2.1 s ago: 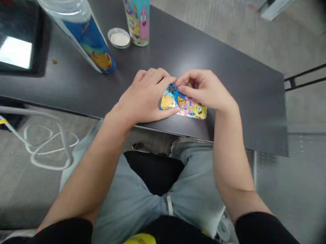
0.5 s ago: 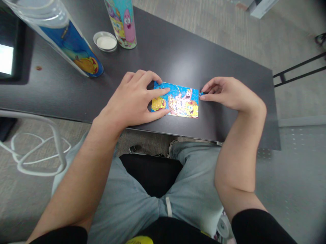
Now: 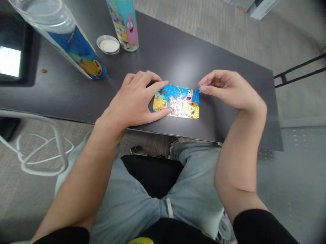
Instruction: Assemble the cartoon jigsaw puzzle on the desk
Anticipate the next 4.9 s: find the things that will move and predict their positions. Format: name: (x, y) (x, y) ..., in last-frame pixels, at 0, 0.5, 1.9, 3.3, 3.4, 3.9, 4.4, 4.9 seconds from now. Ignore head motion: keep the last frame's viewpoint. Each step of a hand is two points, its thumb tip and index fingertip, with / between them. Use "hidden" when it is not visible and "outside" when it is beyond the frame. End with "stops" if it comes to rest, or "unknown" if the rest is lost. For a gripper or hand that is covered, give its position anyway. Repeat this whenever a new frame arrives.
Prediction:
assembled SpongeBob jigsaw puzzle: (177, 102) (177, 102) (177, 102) (222, 91) (233, 86) (248, 75) (252, 78) (252, 78)
dark blue jigsaw piece: (201, 87) (166, 87) hidden hidden hidden hidden hidden hidden
left hand: (169, 113)/(172, 88) (167, 112)/(170, 88) (169, 113)/(165, 80) (162, 89)/(150, 70) (161, 89)/(150, 70) (161, 87)/(148, 71) (163, 91)/(154, 70) (164, 112)/(147, 83)
right hand: (194, 93)/(199, 88) (166, 93)/(168, 89) (157, 95)/(163, 88) (231, 99)/(224, 88) (241, 94)/(234, 86) (250, 81)/(256, 74) (256, 91)/(259, 94) (237, 117)/(238, 111)

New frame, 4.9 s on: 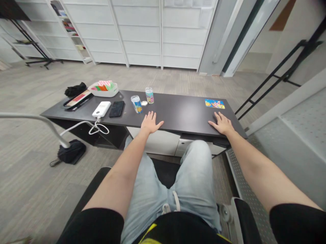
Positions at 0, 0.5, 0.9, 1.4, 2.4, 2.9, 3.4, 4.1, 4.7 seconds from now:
teal and pink cartoon puzzle tube: (150, 96) (150, 96) (150, 96) (148, 95) (162, 102) (164, 101) (166, 99) (168, 96) (158, 98)
left hand: (165, 122)/(158, 114) (155, 118)/(139, 109) (157, 108)/(146, 96) (153, 99)/(142, 93) (159, 103)/(164, 100) (159, 102)/(166, 100) (164, 98)/(169, 101) (164, 97)/(169, 94) (161, 104)/(157, 94)

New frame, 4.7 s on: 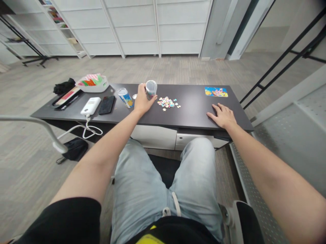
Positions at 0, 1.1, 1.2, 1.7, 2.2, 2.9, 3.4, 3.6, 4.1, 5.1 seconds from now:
left hand: (154, 98)/(149, 86) (161, 123)/(159, 113) (161, 142)/(163, 136) (147, 167)/(147, 161) (150, 167)/(149, 161) (158, 178)/(159, 172) (158, 180)/(159, 174) (158, 180)/(159, 174) (159, 180)/(160, 174) (158, 175)/(156, 170)
right hand: (208, 113)/(213, 106) (211, 114)/(213, 107) (211, 110)/(213, 105) (99, 121)/(111, 109) unknown

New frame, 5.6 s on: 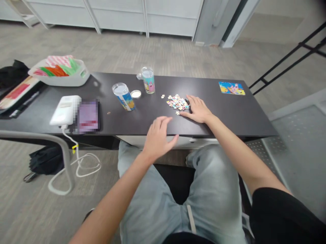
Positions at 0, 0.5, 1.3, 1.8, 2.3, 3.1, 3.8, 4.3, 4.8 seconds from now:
left hand: (176, 135)/(173, 120) (185, 106)/(179, 95) (180, 101)/(180, 101) (178, 99)/(178, 100) (188, 93)/(185, 96) (192, 89)/(187, 92) (185, 92)/(183, 94) (178, 95)/(176, 93) (179, 91)/(176, 89)
right hand: (179, 112)/(185, 96) (209, 73)/(191, 80) (190, 90)/(190, 93) (186, 105)/(184, 104) (190, 90)/(192, 91) (198, 80)/(195, 89) (191, 92)/(193, 93) (189, 95)/(186, 92) (189, 95)/(186, 94)

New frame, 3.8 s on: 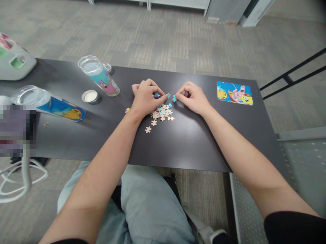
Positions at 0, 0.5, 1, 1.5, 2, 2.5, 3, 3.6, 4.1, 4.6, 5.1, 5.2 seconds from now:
left hand: (166, 96)/(164, 98) (157, 99)/(155, 95) (156, 94)/(153, 91) (165, 97)/(166, 94) (160, 103)/(157, 101) (159, 96)/(156, 93) (158, 91)/(160, 87) (165, 100)/(166, 99) (164, 104)/(167, 100) (166, 107)/(167, 101) (166, 115)/(162, 110) (167, 118)/(163, 110)
right hand: (175, 96)/(177, 98) (172, 101)/(168, 95) (172, 99)/(168, 98) (172, 98)/(170, 96) (172, 99)/(169, 94) (169, 105)/(165, 104) (171, 102)/(171, 102) (174, 98)/(173, 97) (176, 98)/(172, 96) (172, 101)/(171, 97) (170, 104)/(170, 100) (170, 104)/(170, 100)

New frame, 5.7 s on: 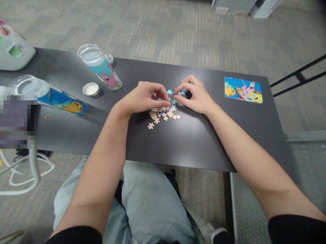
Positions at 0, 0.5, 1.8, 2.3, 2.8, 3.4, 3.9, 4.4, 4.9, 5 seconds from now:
bunch of loose jigsaw pieces: (162, 110) (162, 110) (165, 106) (161, 103) (162, 108) stops
light blue jigsaw piece: hidden (177, 90) (185, 102) (183, 114) stops
pink and white jigsaw piece: hidden hidden (176, 85) (176, 86) (181, 88) (180, 97) (178, 109) stops
teal jigsaw piece: hidden hidden (174, 99) (174, 99) (174, 99) (175, 98) (174, 95) (179, 100) stops
left hand: (173, 107)/(165, 103) (166, 90)/(164, 89) (181, 114)/(180, 95) (170, 102)/(170, 93) (172, 98)/(174, 93) (177, 100)/(176, 100) (174, 99)/(176, 94) (171, 100)/(172, 94) (170, 97)/(171, 96) (169, 95)/(170, 95)
right hand: (174, 98)/(174, 95) (180, 91)/(177, 89) (184, 101)/(184, 96) (177, 95)/(174, 87) (183, 92)/(179, 89) (182, 99)/(181, 96) (178, 101)/(179, 98) (180, 99)/(184, 99) (188, 88)/(192, 87) (189, 87)/(192, 86)

